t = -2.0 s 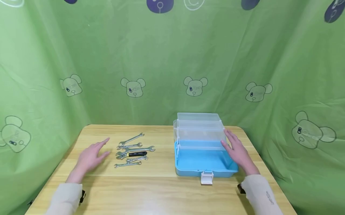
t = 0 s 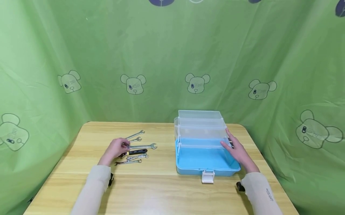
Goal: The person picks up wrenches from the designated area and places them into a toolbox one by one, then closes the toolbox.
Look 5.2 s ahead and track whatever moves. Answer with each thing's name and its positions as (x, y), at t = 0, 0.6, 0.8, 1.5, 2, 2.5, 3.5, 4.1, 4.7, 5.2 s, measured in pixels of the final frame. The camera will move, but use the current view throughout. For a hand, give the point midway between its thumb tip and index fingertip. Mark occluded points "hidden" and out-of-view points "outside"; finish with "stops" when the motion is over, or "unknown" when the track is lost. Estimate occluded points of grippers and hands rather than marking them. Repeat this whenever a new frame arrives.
large silver open-end wrench: (141, 147) (141, 147) (141, 147) (141, 146) (140, 143) (140, 143) (166, 134) (179, 134) (185, 133) (192, 133)
left hand: (139, 146) (138, 147) (138, 148) (139, 148) (140, 141) (138, 140) (161, 134) (175, 134) (184, 133) (189, 134)

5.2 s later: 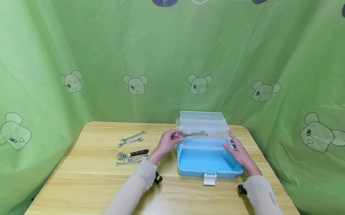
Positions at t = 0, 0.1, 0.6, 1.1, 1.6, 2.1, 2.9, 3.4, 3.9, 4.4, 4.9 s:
medium silver wrench: (134, 137) (134, 137) (134, 137) (134, 137) (134, 137) (134, 137) (135, 137) (134, 137) (133, 134) (133, 134) (139, 131)
left hand: (191, 135) (192, 135) (194, 134) (194, 134) (180, 134) (143, 133) (134, 140) (134, 141) (135, 135) (137, 134) (139, 132)

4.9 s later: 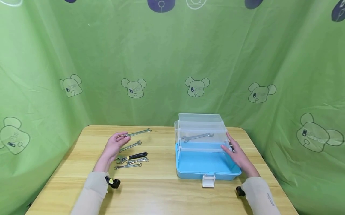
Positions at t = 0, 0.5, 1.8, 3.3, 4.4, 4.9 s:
medium silver wrench: (137, 133) (152, 136) (190, 143) (201, 143) stops
left hand: (138, 135) (149, 138) (189, 142) (198, 141) (165, 142) (135, 145)

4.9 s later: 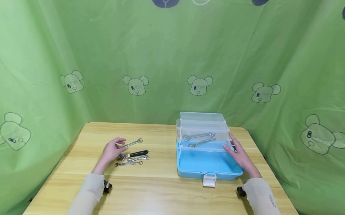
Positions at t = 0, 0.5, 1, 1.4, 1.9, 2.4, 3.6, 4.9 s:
slim silver open-end wrench: (131, 144) (131, 144) (131, 144) (132, 145) (132, 145) (133, 146) (133, 140) (149, 137)
left hand: (136, 144) (130, 147) (131, 148) (132, 149) (132, 149) (132, 149) (135, 139) (147, 138)

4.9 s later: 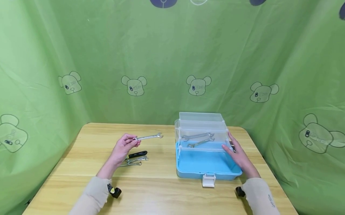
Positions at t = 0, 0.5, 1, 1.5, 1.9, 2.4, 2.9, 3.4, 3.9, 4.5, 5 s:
slim silver open-end wrench: (148, 137) (167, 142) (180, 141) (185, 140) (190, 140) (195, 140) stops
left hand: (146, 139) (164, 142) (178, 141) (185, 141) (189, 140) (193, 140) (193, 140) (176, 144) (149, 158) (130, 165) (127, 167)

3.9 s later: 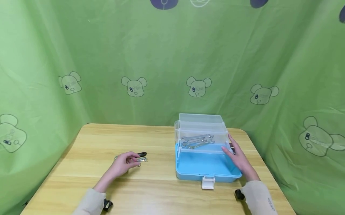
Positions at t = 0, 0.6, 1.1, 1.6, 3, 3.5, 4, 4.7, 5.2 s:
small silver combination wrench: (126, 166) (126, 166) (129, 165) (131, 166) (132, 169) (130, 165) (131, 165) (133, 158) (136, 152)
left hand: (148, 159) (129, 166) (126, 168) (127, 169) (129, 167) (129, 162) (130, 161) (129, 156) (131, 152)

